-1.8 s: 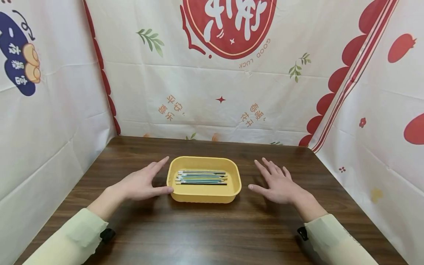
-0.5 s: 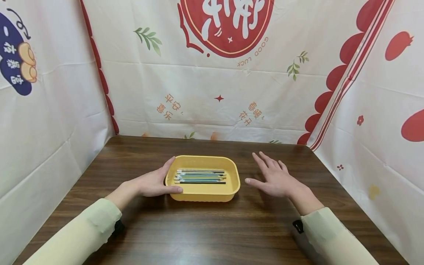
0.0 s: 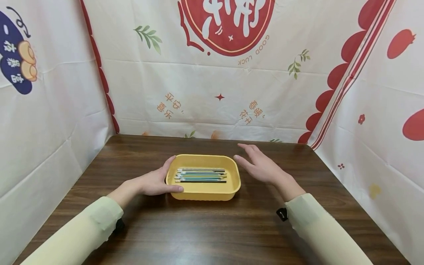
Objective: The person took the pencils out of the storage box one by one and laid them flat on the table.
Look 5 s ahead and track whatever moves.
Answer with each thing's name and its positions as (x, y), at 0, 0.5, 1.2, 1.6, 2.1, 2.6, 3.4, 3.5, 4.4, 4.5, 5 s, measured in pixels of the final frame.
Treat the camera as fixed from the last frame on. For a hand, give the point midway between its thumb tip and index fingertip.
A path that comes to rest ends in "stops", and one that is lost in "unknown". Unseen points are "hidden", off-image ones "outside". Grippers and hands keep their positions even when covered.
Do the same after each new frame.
right hand: (243, 151) (224, 150) (213, 156) (210, 162) (208, 173) (207, 182) (208, 184) (208, 184) (208, 184) (208, 184) (208, 180)

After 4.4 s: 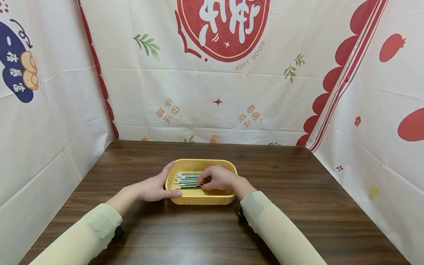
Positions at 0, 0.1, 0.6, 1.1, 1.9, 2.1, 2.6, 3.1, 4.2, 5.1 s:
black pencil: (201, 187) (201, 187) (199, 182) (200, 178) (208, 171) (215, 169) (232, 166) (250, 161) (262, 158) (260, 164)
right hand: (207, 188) (207, 187) (206, 183) (203, 180) (212, 172) (219, 170) (237, 166) (254, 161) (266, 158) (263, 165)

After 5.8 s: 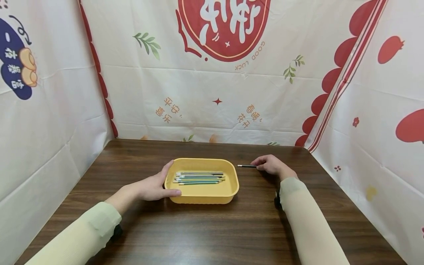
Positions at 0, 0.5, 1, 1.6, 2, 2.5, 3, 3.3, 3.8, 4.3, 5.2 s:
right hand: (262, 167) (261, 167) (261, 167) (261, 167) (260, 164) (254, 162) (243, 167) (235, 167) (221, 169) (213, 170) (203, 177)

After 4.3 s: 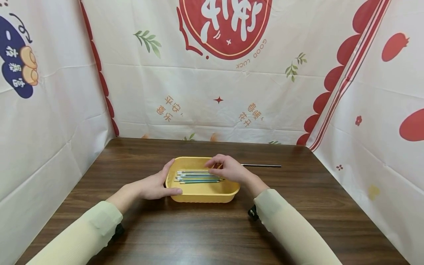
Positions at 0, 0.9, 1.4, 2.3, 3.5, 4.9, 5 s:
teal pencil: (200, 182) (200, 182) (200, 182) (202, 185) (203, 181) (202, 173) (203, 173)
right hand: (214, 169) (204, 176) (206, 183) (206, 186) (207, 183) (205, 176) (205, 174)

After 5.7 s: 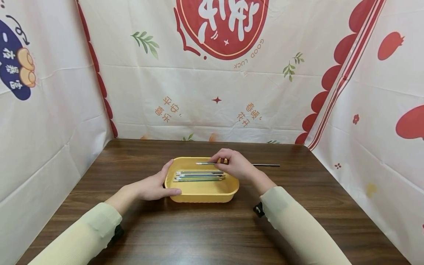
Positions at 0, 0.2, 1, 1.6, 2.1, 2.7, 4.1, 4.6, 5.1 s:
teal pencil: (217, 163) (223, 163) (250, 159) (256, 165) stops
right hand: (219, 164) (226, 164) (252, 159) (260, 165) (258, 168) (260, 169) (258, 168) (256, 165) (248, 162)

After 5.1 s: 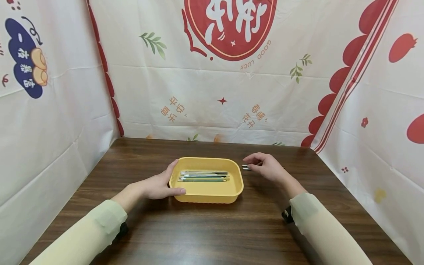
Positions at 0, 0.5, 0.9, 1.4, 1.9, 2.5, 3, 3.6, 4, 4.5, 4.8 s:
right hand: (253, 164) (240, 163) (229, 165) (219, 168) (213, 170) (208, 172) (207, 179) (208, 182) stops

